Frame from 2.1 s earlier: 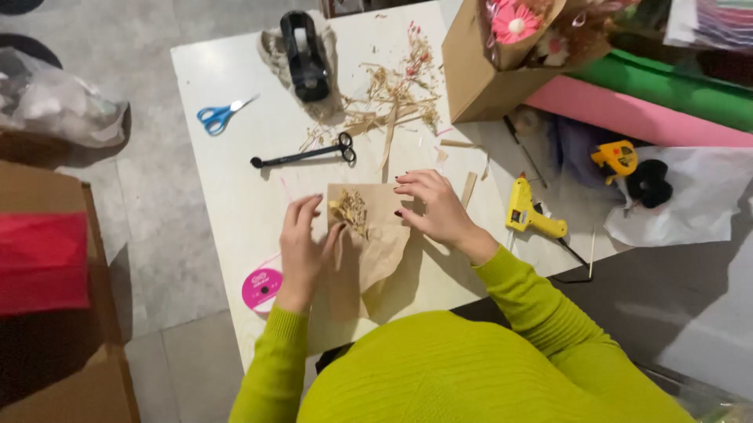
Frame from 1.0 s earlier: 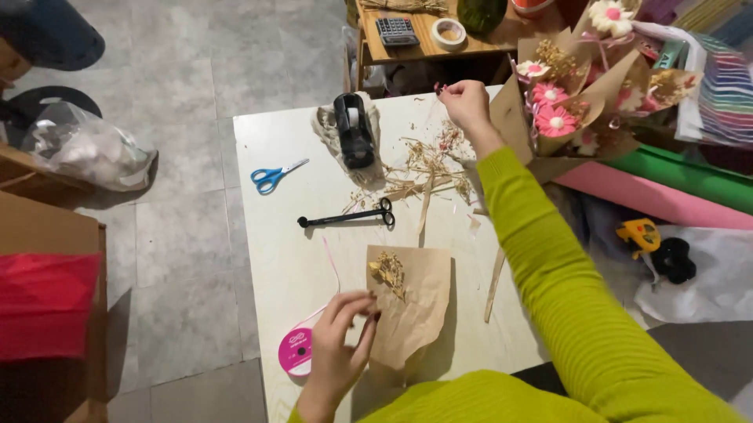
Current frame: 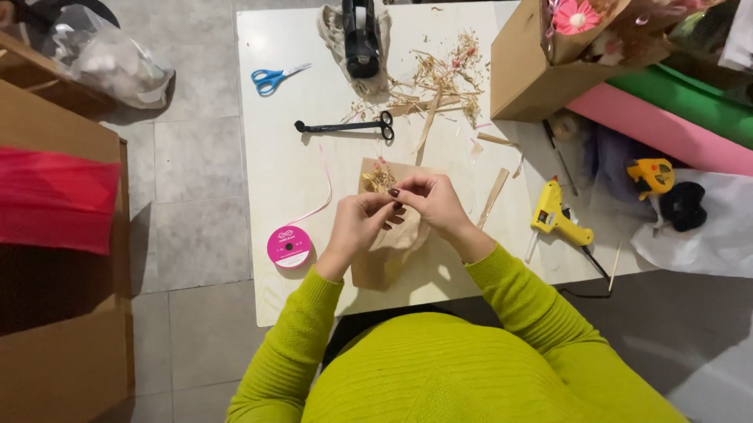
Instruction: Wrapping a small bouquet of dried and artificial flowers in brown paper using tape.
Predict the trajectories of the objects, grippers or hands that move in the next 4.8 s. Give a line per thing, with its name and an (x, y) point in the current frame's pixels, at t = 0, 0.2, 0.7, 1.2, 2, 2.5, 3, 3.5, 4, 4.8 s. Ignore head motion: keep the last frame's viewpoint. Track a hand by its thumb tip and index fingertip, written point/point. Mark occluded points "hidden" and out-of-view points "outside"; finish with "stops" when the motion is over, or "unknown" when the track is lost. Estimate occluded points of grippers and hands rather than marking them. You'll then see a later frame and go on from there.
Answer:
black tape dispenser: (360, 35) (360, 35) (360, 35) (360, 35) (360, 35) (363, 39) (362, 37) (363, 30) (385, 60) (385, 60)
strip of clear tape: hidden hidden hidden hidden hidden hidden (385, 74) (400, 76) (441, 110) (423, 231)
left hand: (393, 205)/(399, 200) (391, 208)/(378, 201) (393, 215)/(385, 198) (380, 224)/(373, 209) (362, 74)/(359, 57) (366, 72)/(365, 60) (367, 74)/(362, 47) (366, 64)/(379, 51) (392, 118)/(377, 69) (413, 248)/(409, 240)
right hand: (397, 193)/(395, 191) (404, 190)/(402, 189) (397, 192)/(399, 190) (405, 196)/(406, 190) (379, 48)/(386, 54) (373, 32)/(374, 33) (393, 80)/(393, 78) (413, 75)/(409, 77) (457, 110)/(452, 108) (466, 216)/(425, 192)

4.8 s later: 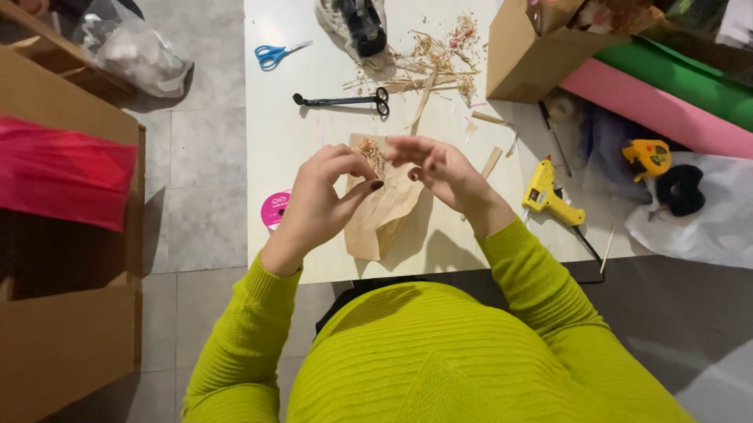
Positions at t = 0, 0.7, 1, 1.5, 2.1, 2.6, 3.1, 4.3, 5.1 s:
left hand: (374, 188)/(368, 178) (370, 181)/(363, 178) (367, 178)/(359, 177) (376, 161)/(360, 168) (373, 167)/(360, 174) (372, 168)/(354, 174) (367, 168)/(350, 176) (315, 205)/(305, 213) (298, 303)/(299, 313)
right hand: (427, 160)/(393, 142) (413, 150)/(387, 147) (397, 162)/(398, 163) (393, 158)/(399, 158) (392, 162)/(399, 163) (388, 162)/(396, 162) (396, 158)/(410, 160) (400, 158)/(412, 151) (582, 217)/(590, 213)

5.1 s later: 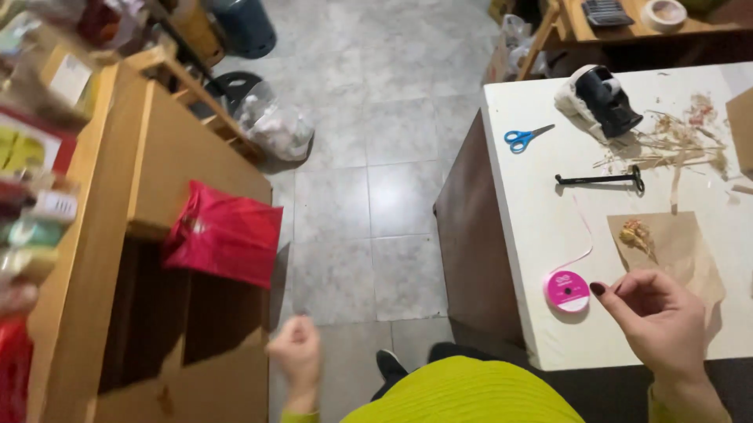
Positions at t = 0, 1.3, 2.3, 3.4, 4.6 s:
cream daisy with pink center on a stick: hidden hidden (430, 149) (391, 150) (408, 197)
left hand: (307, 319)/(305, 330) (318, 314)/(315, 324) (287, 357)/(277, 379) (350, 295)/(339, 308) (386, 220)/(387, 214)
right hand: (607, 293)/(617, 292) (498, 346)/(509, 346) (419, 198)/(421, 198) (397, 189)/(404, 190) (443, 221)/(444, 193)

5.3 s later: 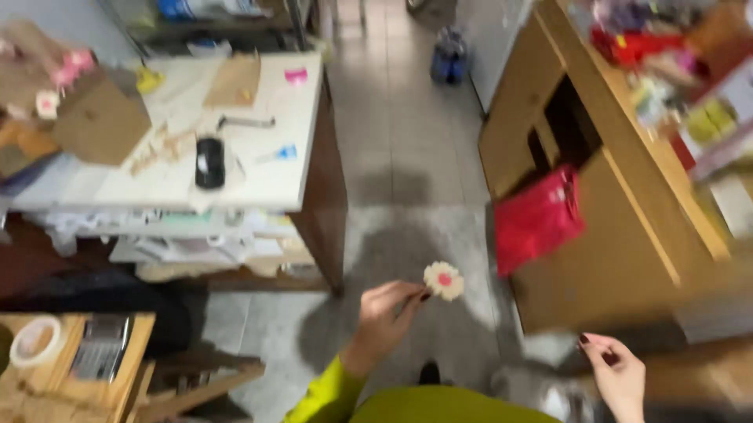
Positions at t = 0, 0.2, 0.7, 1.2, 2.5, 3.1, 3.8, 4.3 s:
cream daisy with pink center on a stick: (444, 280) (449, 293) (436, 266) (392, 273) (373, 280) (341, 257) (392, 212) (502, 213)
black wick trimmer: (245, 122) (245, 122) (245, 122) (245, 122) (245, 122) (363, 169) (466, 162) (577, 269)
left hand: (419, 294)/(422, 289) (421, 304)/(426, 297) (404, 265)/(404, 257) (354, 279)/(362, 266) (381, 299)/(359, 260) (350, 276)/(336, 236) (383, 208)/(403, 194) (501, 193)/(507, 203)
right hand: (589, 342)/(588, 336) (545, 310)/(545, 302) (594, 345)/(589, 341) (489, 300)/(487, 267) (385, 282)/(366, 271) (403, 173)/(388, 157) (475, 197)/(483, 189) (553, 313)/(554, 297)

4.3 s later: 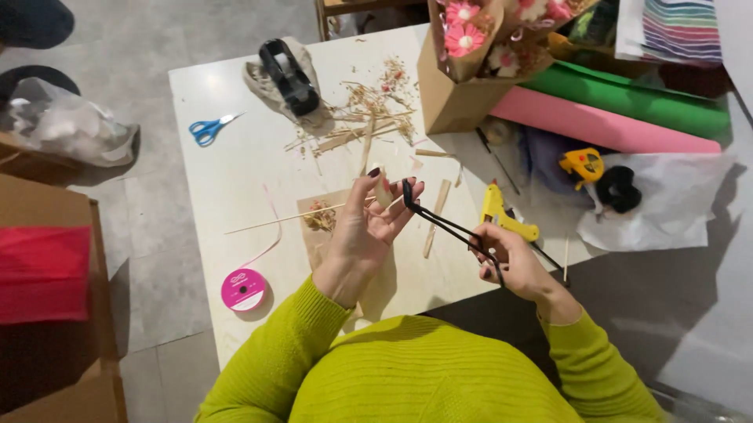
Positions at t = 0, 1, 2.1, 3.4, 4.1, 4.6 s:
brown paper sheet: (329, 235) (329, 235) (329, 235) (329, 235) (326, 278) (338, 242)
cream daisy with pink center on a stick: (384, 194) (401, 194) (360, 181) (299, 184) (261, 187) (272, 250)
black wick trimmer: (449, 226) (452, 221) (442, 203) (343, 245) stops
left hand: (373, 176)/(386, 183) (397, 176)/(408, 178) (353, 171)/(363, 171) (300, 197)/(284, 173) (316, 349)/(331, 328) (283, 305)/(294, 296)
right hand: (478, 262)/(472, 248) (480, 254)/(477, 240) (461, 238)/(462, 235) (314, 236)/(303, 243) (265, 249)/(265, 245) (303, 312)/(296, 306)

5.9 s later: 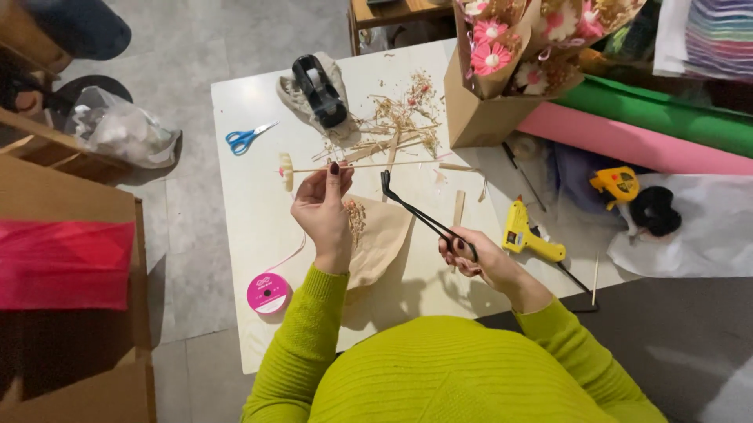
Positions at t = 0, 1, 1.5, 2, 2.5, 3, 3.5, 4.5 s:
brown paper sheet: (371, 241) (371, 241) (371, 241) (371, 241) (371, 241) (347, 246) (344, 252) (334, 251)
pink dried flower sprig: hidden hidden hidden hidden (326, 222) (331, 213) (329, 206) (329, 206)
cream daisy with pink center on a stick: (286, 172) (305, 159) (312, 154) (318, 173) (357, 235) (352, 185) (335, 215) (332, 214)
black wick trimmer: (426, 219) (422, 217) (431, 216) (440, 213) (428, 209) stops
left hand: (332, 168)/(333, 167) (347, 164)/(351, 165) (352, 163)/(355, 165) (344, 201)/(348, 200) (347, 262)/(344, 253) (327, 289)/(327, 276) (347, 321)/(331, 269) (340, 321)/(319, 272)
right hand: (454, 230)/(445, 251) (446, 246)/(442, 250) (446, 247)/(444, 247) (454, 248)/(462, 233) (362, 261)/(357, 252) (339, 215)/(343, 211) (335, 240)/(338, 236) (339, 242)/(348, 238)

